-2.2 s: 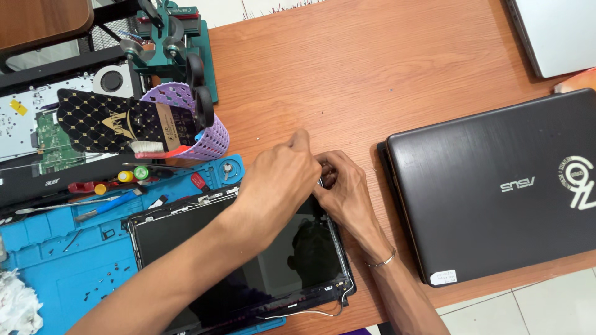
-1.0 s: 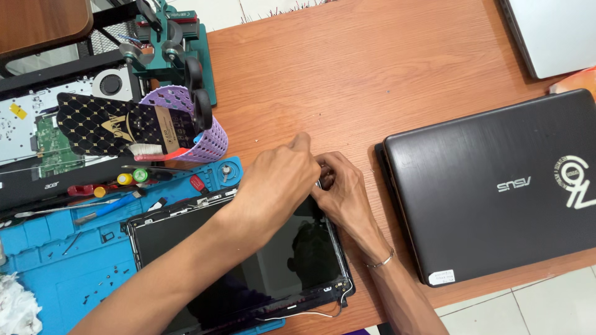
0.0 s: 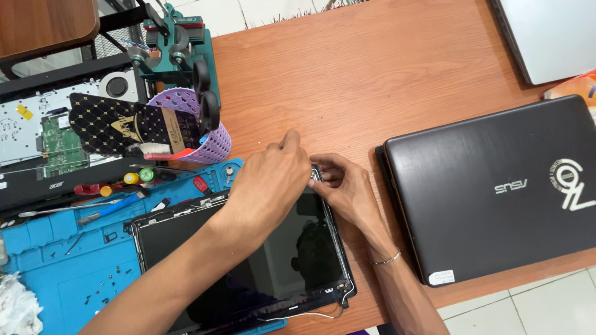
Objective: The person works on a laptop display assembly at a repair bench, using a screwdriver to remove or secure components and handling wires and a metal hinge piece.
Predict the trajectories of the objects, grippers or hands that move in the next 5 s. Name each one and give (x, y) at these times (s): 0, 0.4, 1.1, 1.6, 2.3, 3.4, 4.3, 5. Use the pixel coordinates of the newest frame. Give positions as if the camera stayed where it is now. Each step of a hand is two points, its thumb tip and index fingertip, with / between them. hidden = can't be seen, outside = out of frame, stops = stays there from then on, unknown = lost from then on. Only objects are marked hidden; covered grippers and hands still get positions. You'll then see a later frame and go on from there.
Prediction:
left hand: (281, 176)/(283, 164) (290, 180)/(294, 167) (293, 183)/(296, 170) (283, 179)/(285, 166) (286, 191)/(296, 169) (281, 188)/(287, 175) (289, 185)/(293, 172) (291, 183)/(296, 172)

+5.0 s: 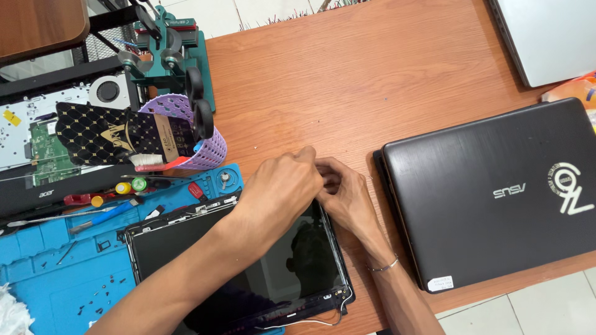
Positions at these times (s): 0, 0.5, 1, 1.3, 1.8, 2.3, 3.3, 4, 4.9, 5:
green-handled screwdriver: hidden hidden hidden hidden (268, 204) (139, 268) (107, 302) (103, 305) (110, 303) (110, 304)
left hand: (288, 189)/(293, 177) (286, 184)/(282, 180) (282, 186)/(285, 177) (294, 185)/(295, 176) (249, 214)/(250, 206) (127, 277)/(123, 277) (88, 326)/(119, 321) (85, 326)/(116, 321) (95, 322)/(122, 318) (98, 323)/(121, 318)
right hand: (312, 187)/(311, 164) (307, 188)/(308, 164) (307, 187)/(310, 165) (309, 186)/(311, 167) (304, 183)/(307, 168) (307, 180)/(308, 164) (326, 205)/(328, 184) (320, 208)/(324, 186) (315, 205)/(319, 182) (318, 210)/(319, 185)

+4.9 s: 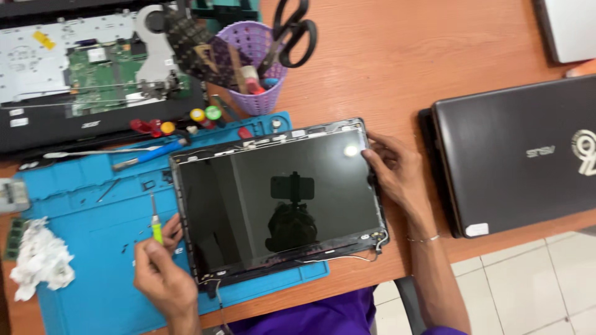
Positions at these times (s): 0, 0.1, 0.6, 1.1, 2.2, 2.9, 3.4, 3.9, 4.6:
green-handled screwdriver: (157, 231) (156, 232) (153, 229) (153, 215) (130, 270) (104, 271) stops
laptop display assembly: (278, 202) (277, 202) (274, 205) (280, 198) (298, 205) (295, 198) stops
left hand: (150, 242)/(172, 243) (153, 243)/(171, 243) (154, 239)/(174, 243) (144, 237)/(160, 234) (121, 286)/(112, 288) (134, 270)/(133, 264) (86, 261)/(71, 253) (71, 209)/(74, 200) (63, 89)/(62, 67)
right hand: (364, 153)/(368, 132) (366, 156)/(368, 134) (372, 169)/(371, 139) (368, 167)/(367, 144) (354, 176)/(355, 156) (333, 185)/(331, 162) (229, 216)/(224, 195) (148, 173)/(141, 157) (177, 73)/(159, 49)

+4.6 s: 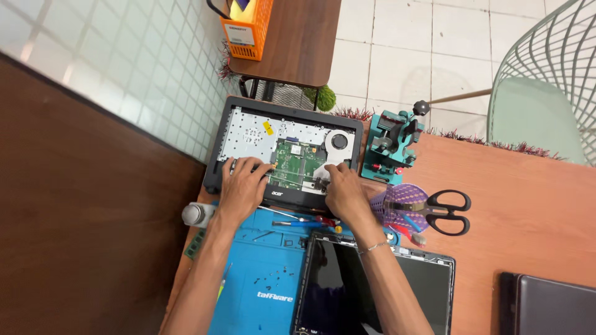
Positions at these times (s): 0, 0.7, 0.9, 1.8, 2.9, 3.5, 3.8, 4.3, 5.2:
metal hinge with long rail: hidden (286, 181) (282, 178) (362, 299) outside outside outside outside outside
metal hinge with long rail: hidden (289, 183) (284, 179) (371, 306) outside outside outside outside outside
left hand: (265, 179)/(270, 166) (257, 177)/(261, 175) (249, 175)/(252, 175) (300, 304)/(308, 297) outside outside outside outside (394, 325)/outside
right hand: (333, 187)/(327, 167) (324, 189)/(325, 181) (323, 180)/(322, 172) (407, 322)/(409, 281) outside/(486, 334) outside/(491, 333) outside outside outside

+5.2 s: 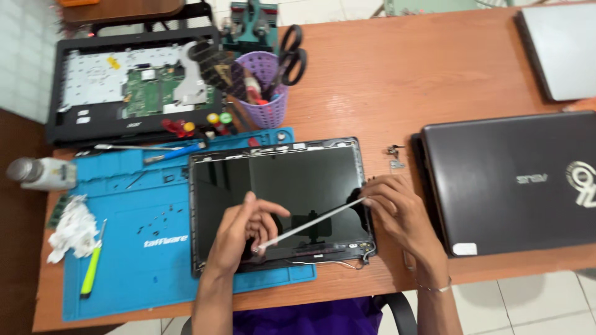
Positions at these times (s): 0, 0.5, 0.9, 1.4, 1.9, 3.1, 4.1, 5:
metal hinge with long rail: (315, 221) (295, 198) (289, 184) (278, 182) (344, 168) (363, 197) (361, 198) (259, 221)
left hand: (253, 196)/(285, 215) (244, 208)/(253, 199) (231, 211)/(238, 202) (286, 225)/(289, 212) (330, 227)/(335, 220) (362, 240)/(362, 232) (362, 215)/(357, 212) (255, 236)/(262, 245)
right hand: (366, 202)/(364, 196) (349, 213)/(350, 209) (334, 222)/(332, 222) (318, 227)/(314, 228) (347, 222)/(342, 226) (374, 240)/(367, 240) (363, 251)/(366, 254) (295, 176)/(292, 163)

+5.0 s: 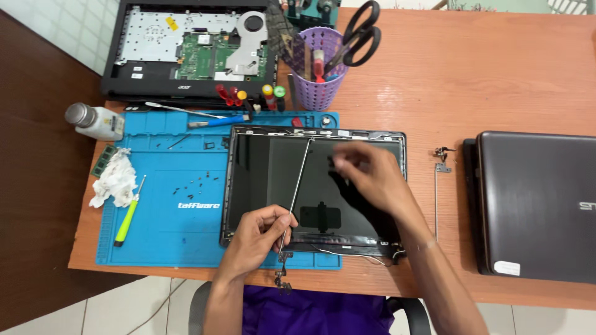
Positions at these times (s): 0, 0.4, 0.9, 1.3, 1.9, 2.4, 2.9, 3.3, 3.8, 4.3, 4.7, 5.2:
metal hinge with long rail: (294, 203) (256, 205) (230, 202) (228, 196) (227, 196) (224, 198) (241, 199) (309, 185) (371, 195) (404, 201) (409, 199) (427, 198)
left hand: (289, 217)/(294, 227) (250, 218)/(260, 228) (226, 218)/(223, 212) (223, 212)/(224, 205) (224, 210)/(224, 204) (223, 211)/(221, 206) (240, 216)/(238, 210) (308, 206)/(303, 204) (373, 211)/(369, 212) (397, 230)/(399, 217) (402, 245)/(399, 226) (375, 256)/(379, 249)
right hand: (338, 163)/(335, 150) (273, 142)/(274, 147) (250, 136)/(255, 136) (257, 138)/(255, 129) (255, 139)/(250, 131) (254, 139)/(248, 130) (261, 146)/(260, 137) (314, 168)/(312, 162) (377, 177)/(368, 169) (407, 185)/(400, 175) (416, 184)/(409, 171) (432, 186)/(427, 171)

